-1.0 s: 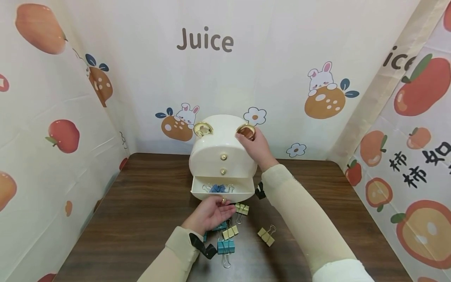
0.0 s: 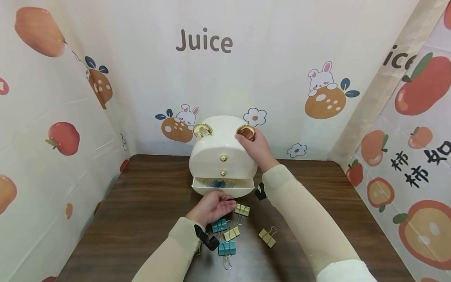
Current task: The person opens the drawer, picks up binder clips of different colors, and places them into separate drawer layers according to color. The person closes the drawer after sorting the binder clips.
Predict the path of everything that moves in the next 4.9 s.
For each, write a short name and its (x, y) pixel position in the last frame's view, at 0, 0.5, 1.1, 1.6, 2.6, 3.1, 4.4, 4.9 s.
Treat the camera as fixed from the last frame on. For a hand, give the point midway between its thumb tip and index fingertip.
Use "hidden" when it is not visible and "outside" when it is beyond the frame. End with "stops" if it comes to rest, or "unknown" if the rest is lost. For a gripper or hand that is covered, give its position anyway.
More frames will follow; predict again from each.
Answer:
white curved drawer with gold knob: (223, 188) (222, 184) (222, 181) (224, 178) (231, 179) stops
left hand: (227, 198) (227, 193) (226, 189) (226, 186) (226, 187) (227, 188) (227, 173) (227, 174)

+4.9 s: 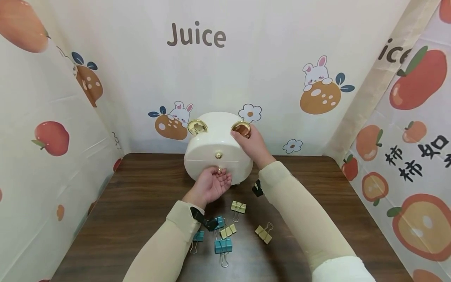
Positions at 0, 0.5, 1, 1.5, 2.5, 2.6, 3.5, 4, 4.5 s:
left hand: (222, 172) (222, 172) (221, 176) (221, 181) (221, 185) (221, 186) (209, 199) (205, 214) (206, 228)

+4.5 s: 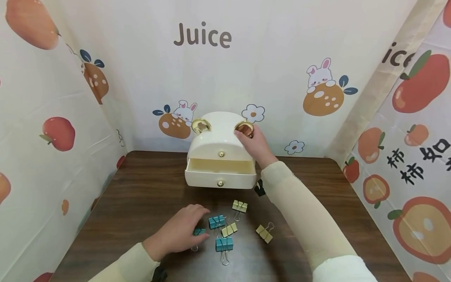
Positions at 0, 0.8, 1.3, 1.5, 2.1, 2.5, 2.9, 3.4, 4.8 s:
teal binder clip: (199, 233) (198, 232) (197, 229) (198, 229) (197, 226) (199, 224) (200, 223) (202, 219) (206, 172)
left hand: (209, 226) (202, 233) (196, 232) (195, 233) (194, 228) (197, 227) (199, 225) (201, 219) (205, 174)

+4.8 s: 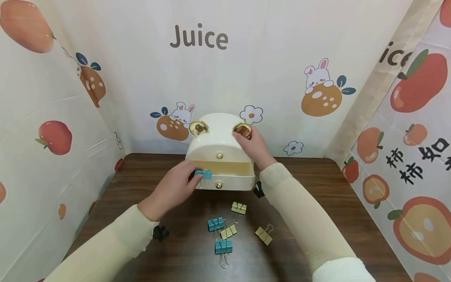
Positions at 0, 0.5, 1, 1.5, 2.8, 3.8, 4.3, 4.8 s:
teal binder clip: (203, 174) (206, 165) (209, 165) (208, 167) hidden hidden hidden hidden
left hand: (203, 176) (205, 169) (206, 169) (205, 172) (204, 173) (210, 170) (215, 176) (220, 184)

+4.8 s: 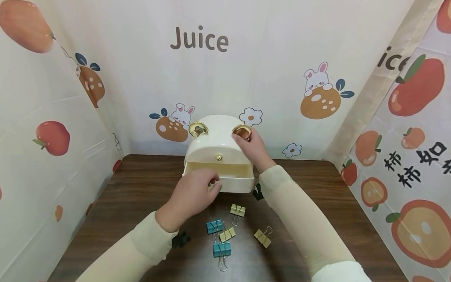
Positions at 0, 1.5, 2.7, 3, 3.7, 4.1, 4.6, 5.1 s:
left hand: (220, 186) (215, 219) (220, 231) (220, 229) (220, 229) (219, 223) stops

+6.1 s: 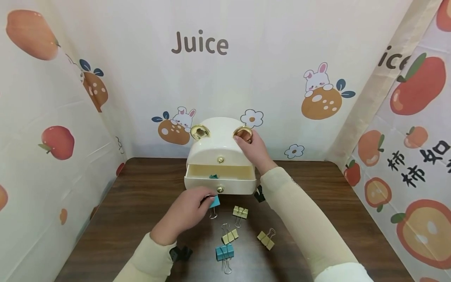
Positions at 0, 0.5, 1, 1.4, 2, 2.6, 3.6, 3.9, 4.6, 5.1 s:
teal binder clip: (214, 202) (219, 189) (227, 178) (230, 170) (232, 173) (234, 172) (234, 172) (232, 175) stops
left hand: (215, 200) (221, 188) (229, 177) (231, 168) (231, 169) (229, 168) (227, 168) (225, 171) (227, 174) (232, 175)

